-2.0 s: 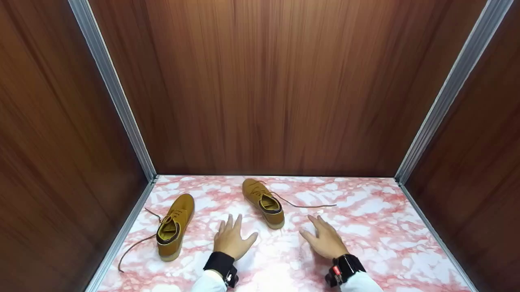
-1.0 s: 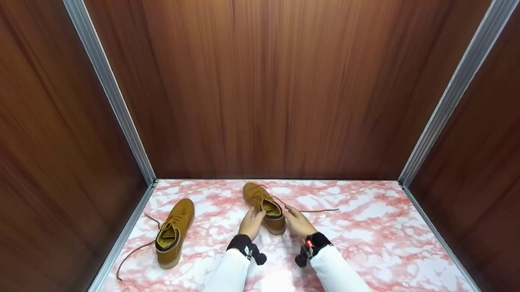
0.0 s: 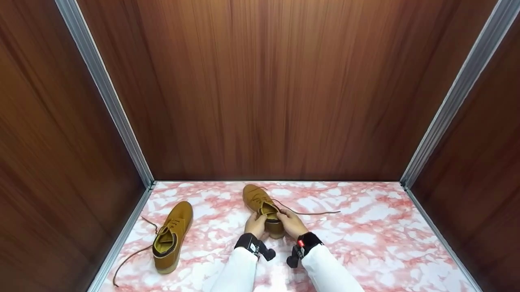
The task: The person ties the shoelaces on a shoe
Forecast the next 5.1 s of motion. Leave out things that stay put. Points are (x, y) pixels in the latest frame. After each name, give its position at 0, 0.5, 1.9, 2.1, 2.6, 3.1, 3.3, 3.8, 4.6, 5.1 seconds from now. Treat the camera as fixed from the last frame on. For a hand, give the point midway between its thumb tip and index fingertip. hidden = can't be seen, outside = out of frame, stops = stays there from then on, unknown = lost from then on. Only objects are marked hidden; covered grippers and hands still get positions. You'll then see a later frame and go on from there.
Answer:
tan suede shoe: (264, 210) (267, 215) (282, 248) (282, 251) (283, 255) stops
brown shoelace: (278, 203) (279, 207) (286, 236) (287, 238) stops
left hand: (269, 210) (267, 214) (280, 248) (280, 251) (279, 255) (277, 256) (278, 255) (277, 247) (285, 237) (280, 231)
right hand: (282, 208) (283, 216) (297, 257) (297, 260) (297, 265) (298, 265) (298, 265) (303, 261) (304, 240) (299, 239)

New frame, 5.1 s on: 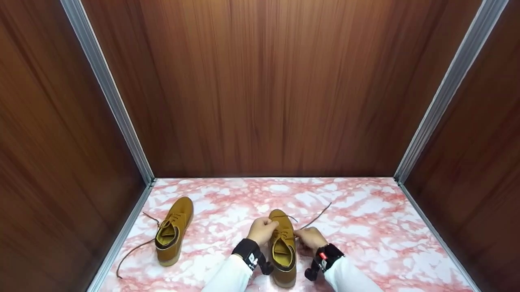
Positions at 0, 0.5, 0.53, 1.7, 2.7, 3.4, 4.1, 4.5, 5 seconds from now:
brown shoelace: (286, 232) (284, 233) (285, 233) (293, 229) (293, 225) (293, 222) (292, 229) stops
left hand: (278, 223) (275, 211) (275, 211) (287, 211) (291, 219) (297, 222) (289, 221) stops
right hand: (297, 231) (304, 220) (305, 218) (310, 201) (303, 198) (293, 196) (305, 200) (308, 219) (302, 242)

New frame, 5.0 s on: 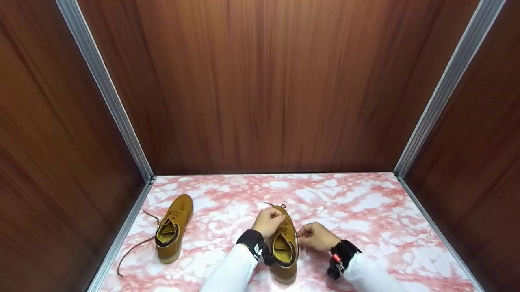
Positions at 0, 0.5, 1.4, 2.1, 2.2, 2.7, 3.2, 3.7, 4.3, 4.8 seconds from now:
brown shoelace: (292, 226) (293, 226) (294, 224) (292, 220) (291, 218) (288, 215) (286, 218) (283, 224) (280, 228) (281, 228)
left hand: (288, 216) (287, 216) (286, 213) (279, 211) (279, 211) (279, 212) (280, 214) (281, 215) (277, 220) (277, 222)
right hand: (303, 238) (303, 240) (305, 238) (310, 228) (310, 226) (304, 221) (301, 219) (293, 225) (291, 229) (298, 226)

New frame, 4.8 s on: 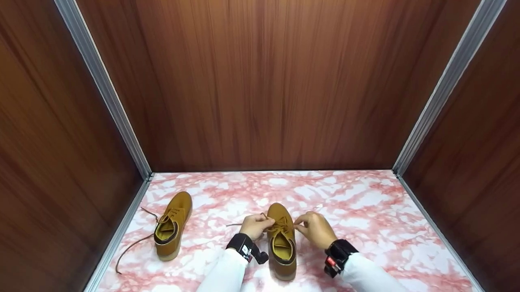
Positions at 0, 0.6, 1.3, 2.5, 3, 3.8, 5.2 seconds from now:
left hand: (277, 220) (278, 221) (278, 222) (279, 221) (277, 219) (276, 210) (270, 203)
right hand: (298, 223) (304, 213) (295, 222) (298, 207) (297, 199) (295, 199) (303, 199)

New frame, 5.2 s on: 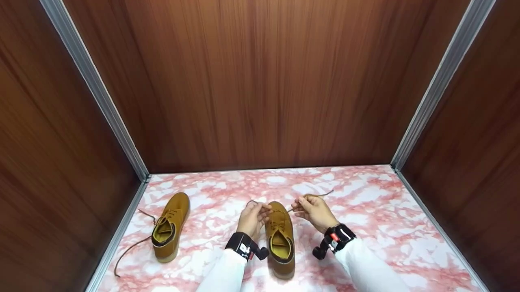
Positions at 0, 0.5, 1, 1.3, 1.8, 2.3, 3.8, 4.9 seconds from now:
brown shoelace: (279, 217) (279, 216) (280, 221) (280, 223) (280, 226) stops
left hand: (267, 202) (267, 198) (266, 200) (264, 200) (262, 201) (260, 205) (257, 213) (259, 213)
right hand: (300, 197) (300, 196) (304, 195) (306, 195) (307, 197) (310, 200) (313, 208) (311, 210)

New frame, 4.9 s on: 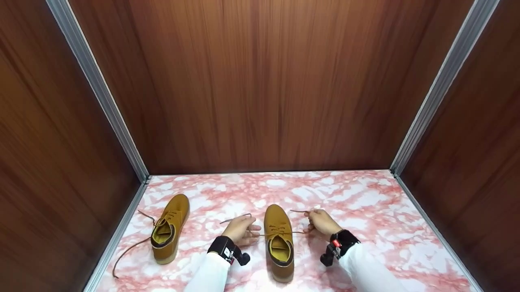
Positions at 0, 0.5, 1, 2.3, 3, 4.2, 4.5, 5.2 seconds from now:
left hand: (258, 215) (260, 224) (260, 225) (262, 221) (270, 214) (271, 225) stops
right hand: (310, 214) (309, 216) (313, 216) (316, 215) (317, 205) (291, 194) (275, 195) (295, 200)

